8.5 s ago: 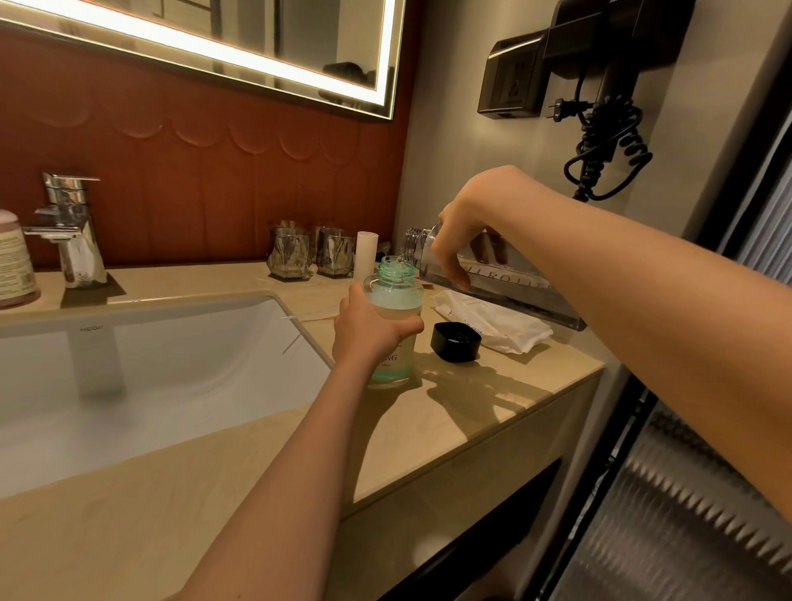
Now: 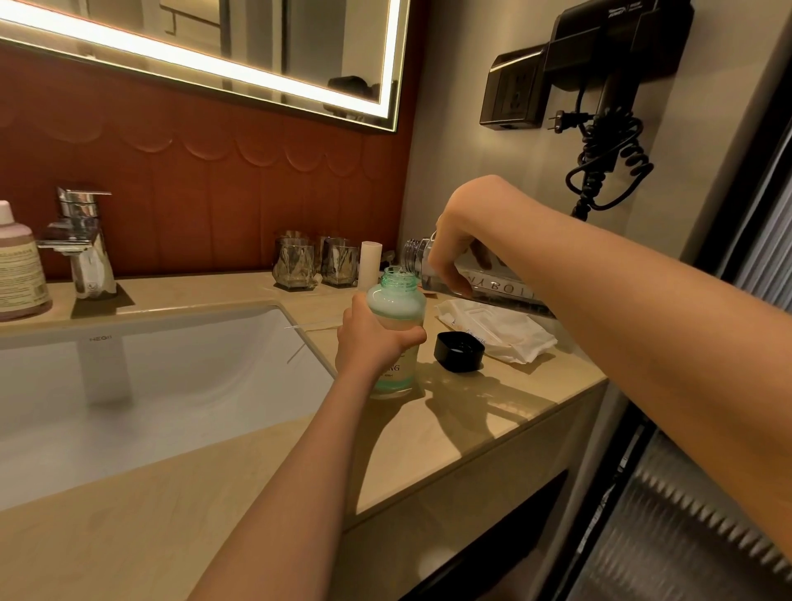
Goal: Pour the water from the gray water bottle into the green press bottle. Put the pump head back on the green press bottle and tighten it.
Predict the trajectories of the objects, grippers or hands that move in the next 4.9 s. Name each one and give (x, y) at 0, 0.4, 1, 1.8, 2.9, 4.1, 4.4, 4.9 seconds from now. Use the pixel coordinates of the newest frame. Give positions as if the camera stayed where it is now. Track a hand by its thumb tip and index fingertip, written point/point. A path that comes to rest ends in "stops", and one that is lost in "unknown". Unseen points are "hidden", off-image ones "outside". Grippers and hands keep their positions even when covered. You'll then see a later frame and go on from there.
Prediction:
gray water bottle: hidden hidden (499, 300) (470, 324) (481, 321) stops
green press bottle: (395, 337) (395, 337) (395, 337) (395, 337) (395, 340) (387, 327) (387, 319) (386, 318)
left hand: (423, 329)/(376, 294) (423, 329)/(376, 295) (423, 329)/(376, 296) (424, 331)/(379, 294) (432, 335)/(373, 294) (352, 318)/(346, 288) (373, 321)/(366, 296) (366, 305)/(362, 289)

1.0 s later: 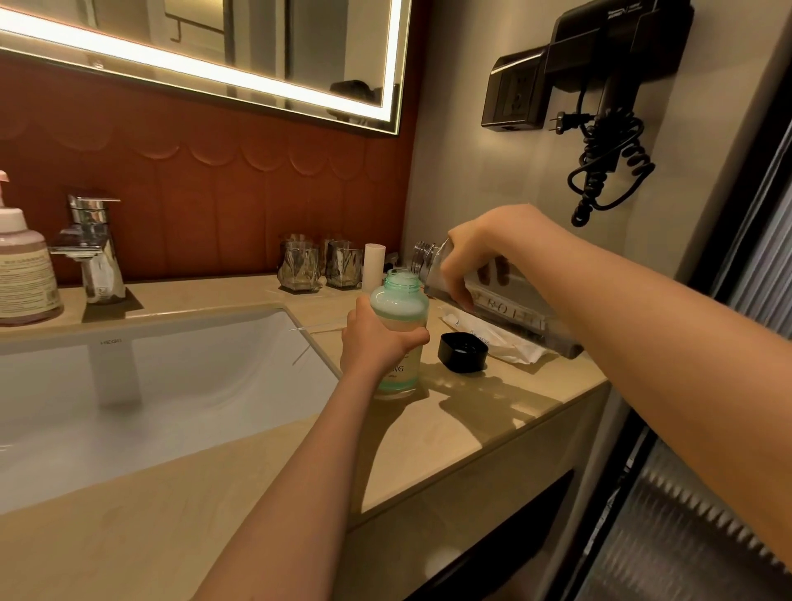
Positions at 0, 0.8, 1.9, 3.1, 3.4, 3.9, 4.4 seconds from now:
gray water bottle: (501, 301) (473, 325) (484, 322) stops
green press bottle: (398, 338) (399, 338) (398, 341) (391, 328) stops
left hand: (426, 330)/(379, 298) (427, 332)/(383, 296) (435, 336)/(377, 296) (356, 320)/(350, 290) (377, 323)/(370, 298) (370, 307)/(366, 291) (362, 158)/(334, 152)
right hand: (464, 306)/(462, 275) (440, 306)/(468, 266) (462, 292)/(551, 246) (362, 325)/(402, 297) stops

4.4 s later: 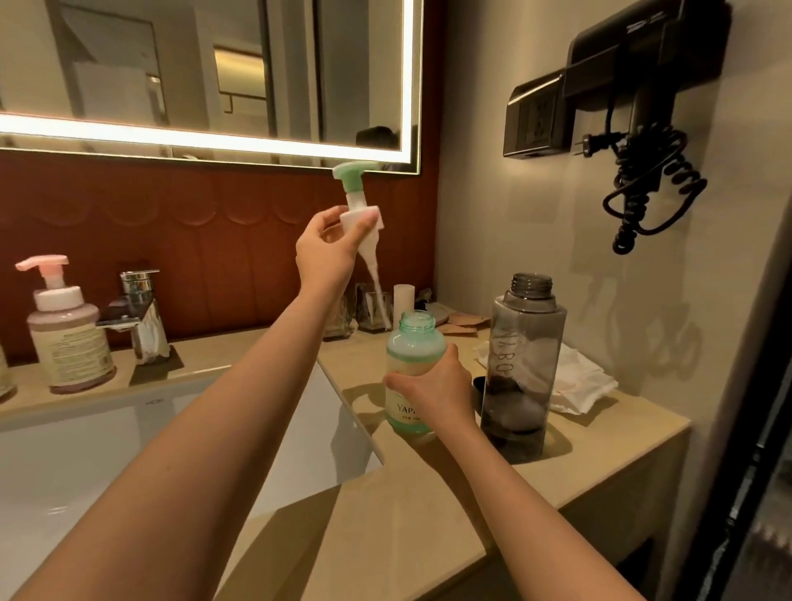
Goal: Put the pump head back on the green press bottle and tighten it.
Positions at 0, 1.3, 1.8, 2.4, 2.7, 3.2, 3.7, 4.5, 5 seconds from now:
green and white pump head: (359, 213) (417, 292) (418, 292) (418, 293) (416, 295) stops
left hand: (372, 212)/(347, 207) (426, 307)/(412, 290) (423, 306)/(411, 288) (417, 309)/(414, 294) (420, 309)/(416, 295) (423, 299)/(416, 293) (421, 306)/(411, 295) (407, 307)/(414, 300) (398, 307)/(403, 288)

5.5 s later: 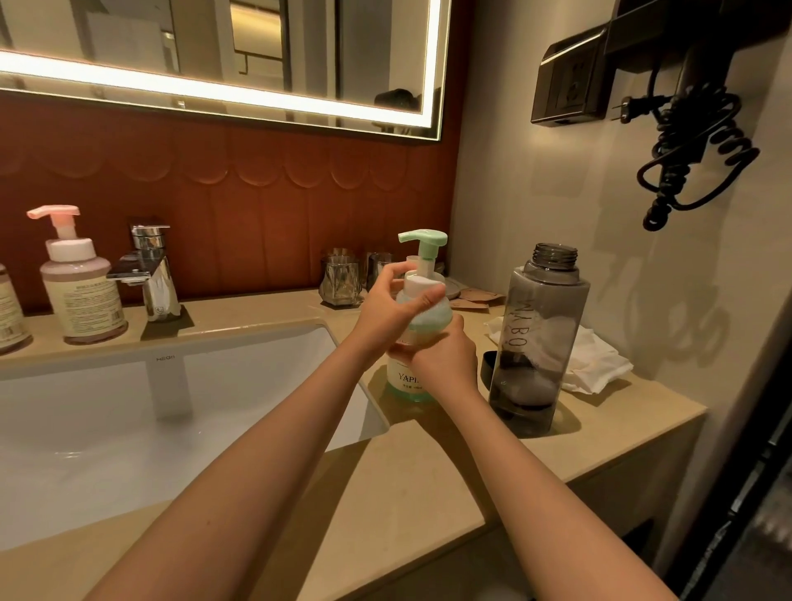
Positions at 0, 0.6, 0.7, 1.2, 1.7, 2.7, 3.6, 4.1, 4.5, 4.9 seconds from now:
green press bottle: (418, 343) (419, 345) (419, 346) (418, 345) (417, 345) (418, 347) (417, 349) (374, 340) (306, 316) (257, 301)
green and white pump head: (424, 264) (423, 263) (423, 264) (423, 264) (424, 264) (423, 266) (421, 266) (376, 259) (302, 235) (253, 228)
left hand: (438, 281)/(419, 267) (415, 284)/(414, 260) (406, 281)/(414, 261) (438, 290)/(423, 259) (421, 291)/(420, 261) (410, 282)/(424, 280) (403, 283)/(415, 280) (352, 291)/(378, 275) (283, 277)/(304, 258) (231, 268)/(251, 249)
right hand: (391, 344)/(434, 315) (388, 343)/(435, 316) (388, 344)/(434, 315) (390, 343)/(435, 315) (388, 343)/(434, 316) (387, 345)/(435, 317) (392, 341)/(434, 314) (343, 332)/(392, 306) (271, 313)/(319, 286) (224, 294)/(269, 274)

